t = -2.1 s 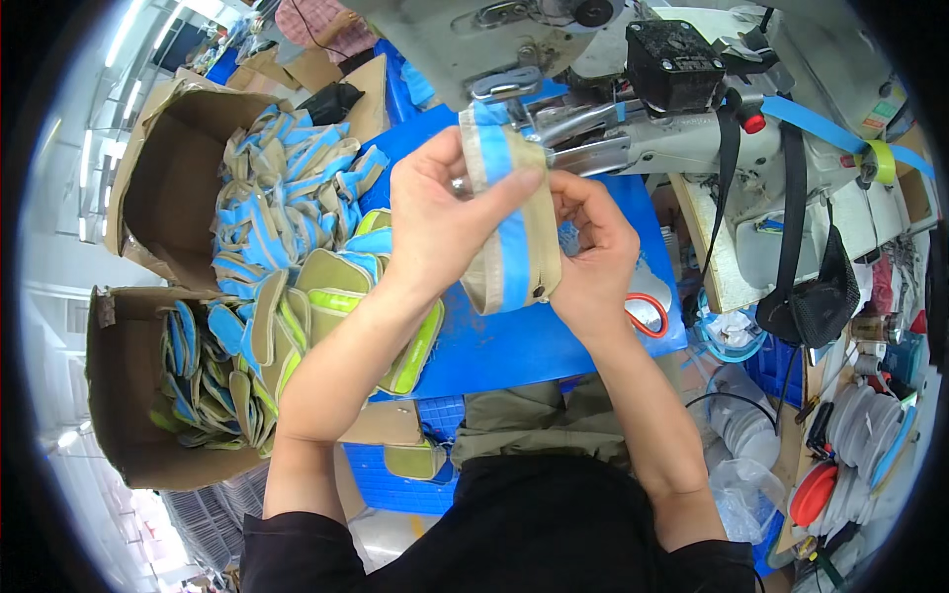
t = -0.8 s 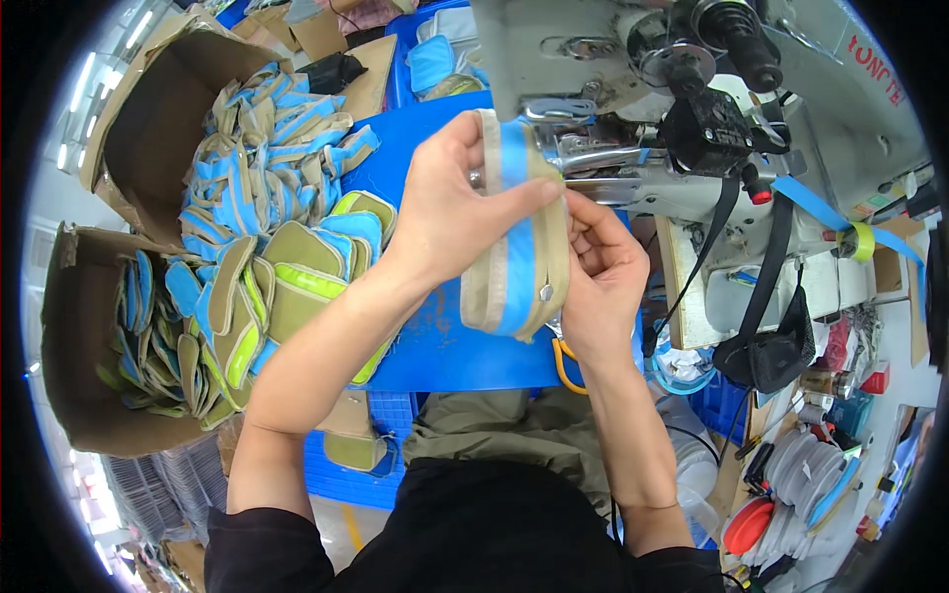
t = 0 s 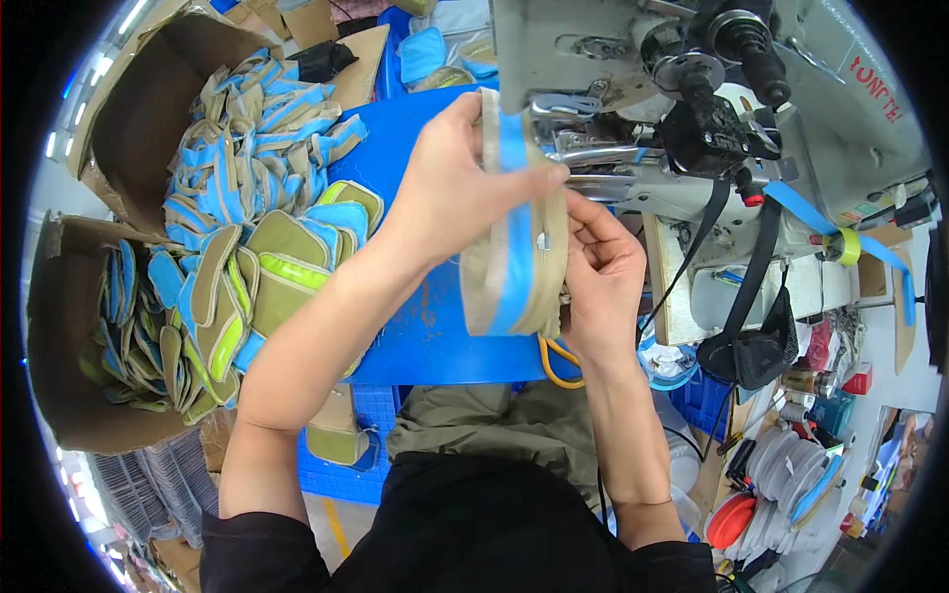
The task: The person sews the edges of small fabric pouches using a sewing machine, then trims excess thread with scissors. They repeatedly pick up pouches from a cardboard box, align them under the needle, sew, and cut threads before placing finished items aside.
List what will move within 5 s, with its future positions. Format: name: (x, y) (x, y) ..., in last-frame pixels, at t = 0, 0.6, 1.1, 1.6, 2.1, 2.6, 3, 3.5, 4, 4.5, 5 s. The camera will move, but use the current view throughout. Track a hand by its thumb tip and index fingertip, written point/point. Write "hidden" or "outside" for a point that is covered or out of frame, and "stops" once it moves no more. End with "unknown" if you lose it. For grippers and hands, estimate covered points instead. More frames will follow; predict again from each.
khaki, blue and green fabric pouch: (516, 222) (520, 218) (511, 225) (513, 215) (495, 215) (513, 219) (521, 235) (538, 246) (513, 216) (513, 211) (503, 188)
left hand: (558, 176)/(528, 127) (561, 172)/(534, 120) (529, 179)/(532, 175) (554, 173)/(539, 148) (493, 173)/(508, 177) (511, 225)/(521, 218) (549, 251)/(543, 230) (557, 246)/(551, 211) (533, 205)/(535, 198) (556, 222)/(546, 212) (549, 176)/(541, 177)
right hand: (548, 229)/(546, 194) (554, 220)/(546, 187) (549, 235)/(540, 195) (557, 220)/(541, 192) (537, 266)/(565, 215) (567, 263)/(578, 227) (574, 267)/(560, 234) (593, 290)/(568, 236) (549, 263)/(548, 224) (547, 276)/(546, 244) (537, 240)/(539, 215)

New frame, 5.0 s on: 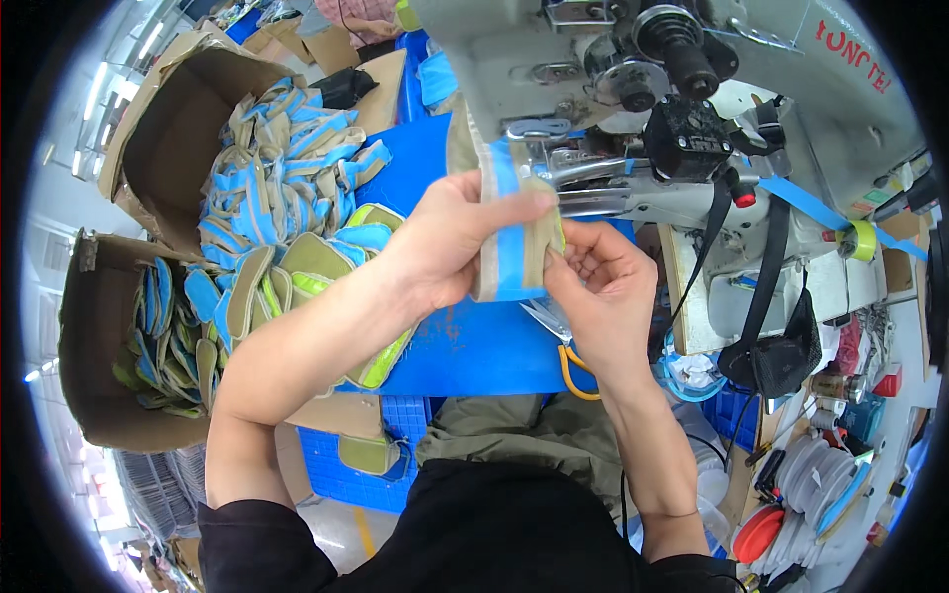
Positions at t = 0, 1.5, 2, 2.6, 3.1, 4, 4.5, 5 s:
khaki, blue and green fabric pouch: (507, 208) (497, 159) (527, 162) (510, 196) (507, 200) (505, 219) (510, 218) (513, 222)
left hand: (547, 194)/(543, 195) (568, 214)/(542, 201) (556, 222)/(534, 211) (523, 200)/(533, 187) (536, 205)/(534, 187) (526, 198)/(528, 191) (554, 205)/(548, 194) (539, 219)/(536, 206)
right hand: (542, 255)/(543, 231) (593, 224)/(606, 209) (623, 246)/(634, 248) (542, 237)/(559, 210) (530, 232)/(545, 216) (531, 238)/(534, 212) (548, 245)/(545, 213) (548, 263)/(549, 230)

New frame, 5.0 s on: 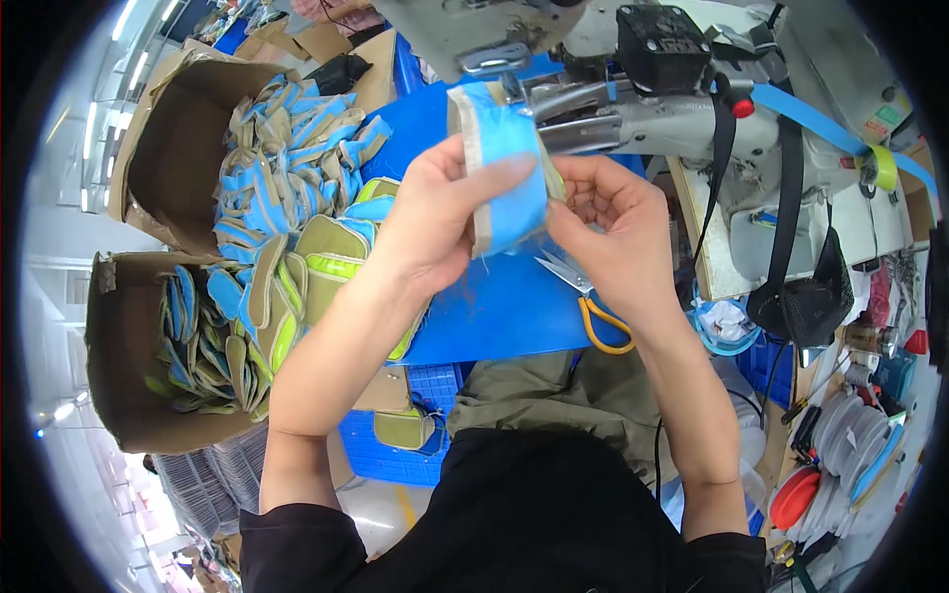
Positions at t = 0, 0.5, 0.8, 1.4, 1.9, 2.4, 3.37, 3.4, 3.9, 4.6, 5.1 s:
khaki, blue and green fabric pouch: (501, 169) (504, 167) (494, 161) (491, 167) (488, 150) (477, 164) (487, 183) (487, 184) (492, 176) (511, 196) (505, 195)
left hand: (525, 162)/(524, 151) (528, 130)/(526, 128) (521, 163)/(520, 149) (518, 163)/(523, 159) (515, 159)/(512, 139) (495, 135)/(507, 129) (529, 154)/(514, 123) (530, 152)/(514, 121) (518, 160)/(510, 134) (524, 146)/(508, 112) (523, 157)/(504, 115)
right hand: (544, 207)/(542, 174) (542, 196)/(543, 175) (538, 190)/(541, 164) (540, 193)/(545, 169) (527, 179)/(543, 153) (516, 175)/(534, 158) (527, 180)/(536, 159) (526, 179)/(534, 159) (528, 188)/(526, 167) (543, 181)/(533, 156) (533, 213)/(534, 187)

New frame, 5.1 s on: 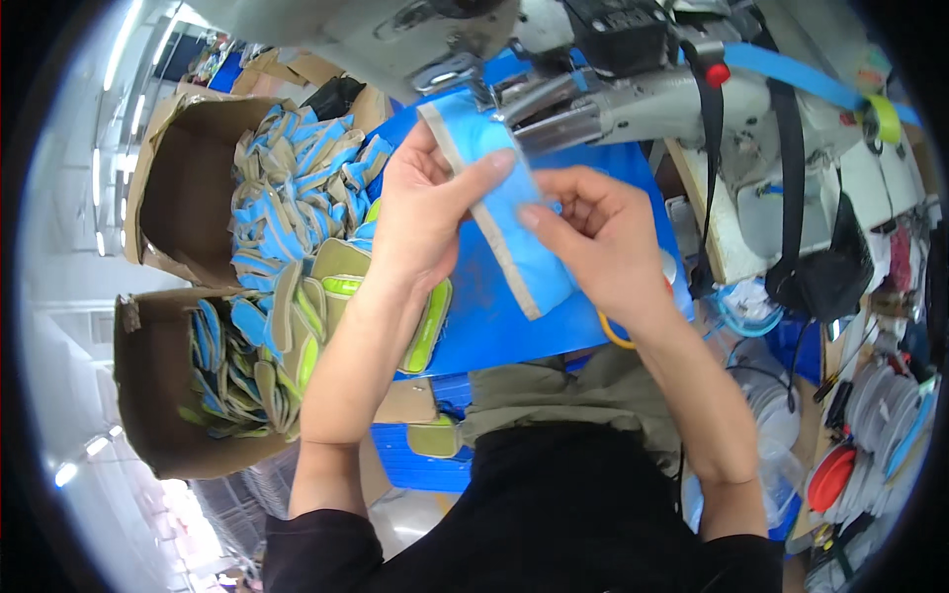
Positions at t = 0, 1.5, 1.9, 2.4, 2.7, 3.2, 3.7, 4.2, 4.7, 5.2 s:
khaki, blue and green fabric pouch: (497, 200) (518, 217) (517, 222) (509, 203) (507, 196) (511, 195) (493, 199) (498, 202) (494, 188) (483, 166)
scissors with red and yellow handles: (615, 308) (645, 242) (643, 234) (645, 277) (590, 285) stops
left hand: (505, 161)/(482, 121) (470, 162)/(477, 147) (467, 157)/(486, 138) (344, 178)/(311, 154) (468, 169)/(480, 164) (510, 175)/(509, 154) (532, 220)/(531, 183) (486, 141)/(489, 132) (491, 145)/(483, 114) (505, 147)/(490, 113)
right hand: (524, 216)/(523, 189) (646, 289)/(654, 221) (653, 271)/(650, 210) (648, 297)/(654, 255) (613, 267)/(619, 238) (720, 68)/(723, 99) (527, 197)/(525, 172) (538, 204)/(523, 184) (529, 181)/(511, 156) (523, 166)/(510, 145)

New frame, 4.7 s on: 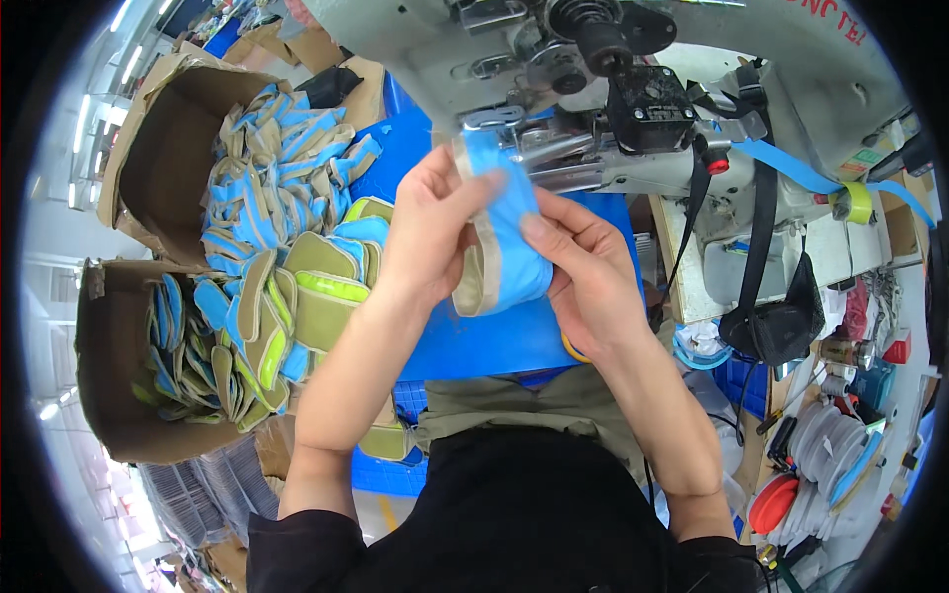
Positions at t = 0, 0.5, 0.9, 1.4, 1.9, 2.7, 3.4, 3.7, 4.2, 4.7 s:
khaki, blue and green fabric pouch: (500, 222) (492, 200) (486, 194) (482, 164) (479, 173) (418, 262) (481, 312) (487, 309) (488, 311) (480, 327)
scissors with red and yellow handles: (571, 335) (571, 335) (571, 335) (571, 335) (571, 335) (561, 319) (592, 300) (580, 295) stops
left hand: (501, 180)/(497, 148) (514, 185)/(503, 148) (508, 179)/(496, 142) (486, 140)/(491, 127) (470, 158)/(471, 145) (432, 260)/(427, 240) (488, 374)/(496, 362) (497, 353)/(506, 333) (486, 356)/(498, 336) (451, 284)/(447, 272)
right hand: (533, 221)/(516, 193) (529, 206)/(517, 182) (527, 198)/(520, 184) unknown

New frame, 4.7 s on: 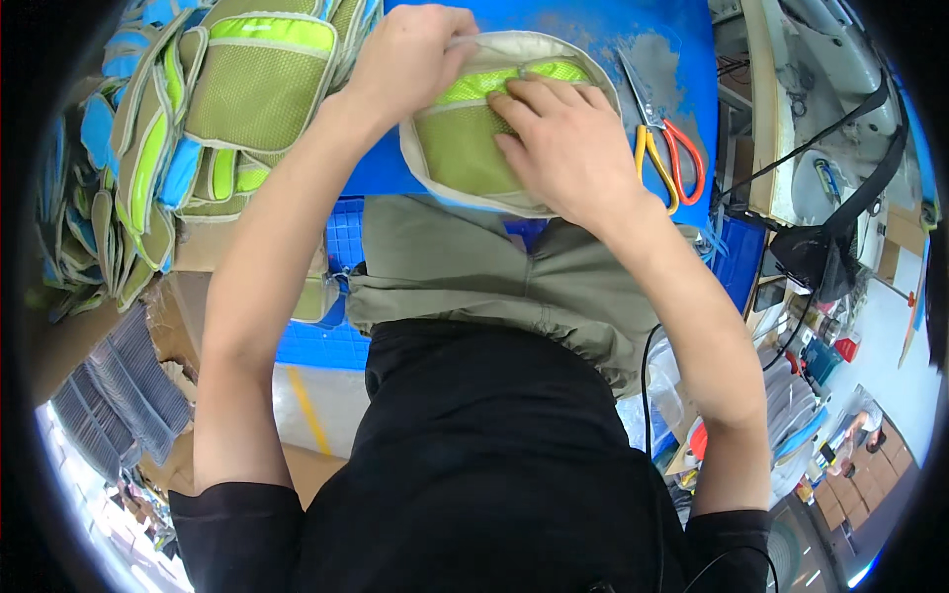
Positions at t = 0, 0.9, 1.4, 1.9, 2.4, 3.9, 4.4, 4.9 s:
khaki, blue and green fabric pouch: (507, 125) (514, 116) (501, 129) (505, 245) (562, 372) (583, 251) (591, 283) (611, 235)
left hand: (471, 54)/(468, 37) outside (422, 152)/(380, 138) (416, 178)/(442, 126) (524, 377)/(558, 376) (474, 174)/(517, 121) (484, 274)/(544, 295) (551, 188)/(594, 219)
right hand: (508, 135)/(505, 101) (605, 122)/(621, 93) (500, 87)/(474, 25) (569, 237)/(553, 188) (602, 335)/(602, 345) (674, 295)/(684, 320) (701, 182)/(687, 223) (723, 147)/(714, 186)

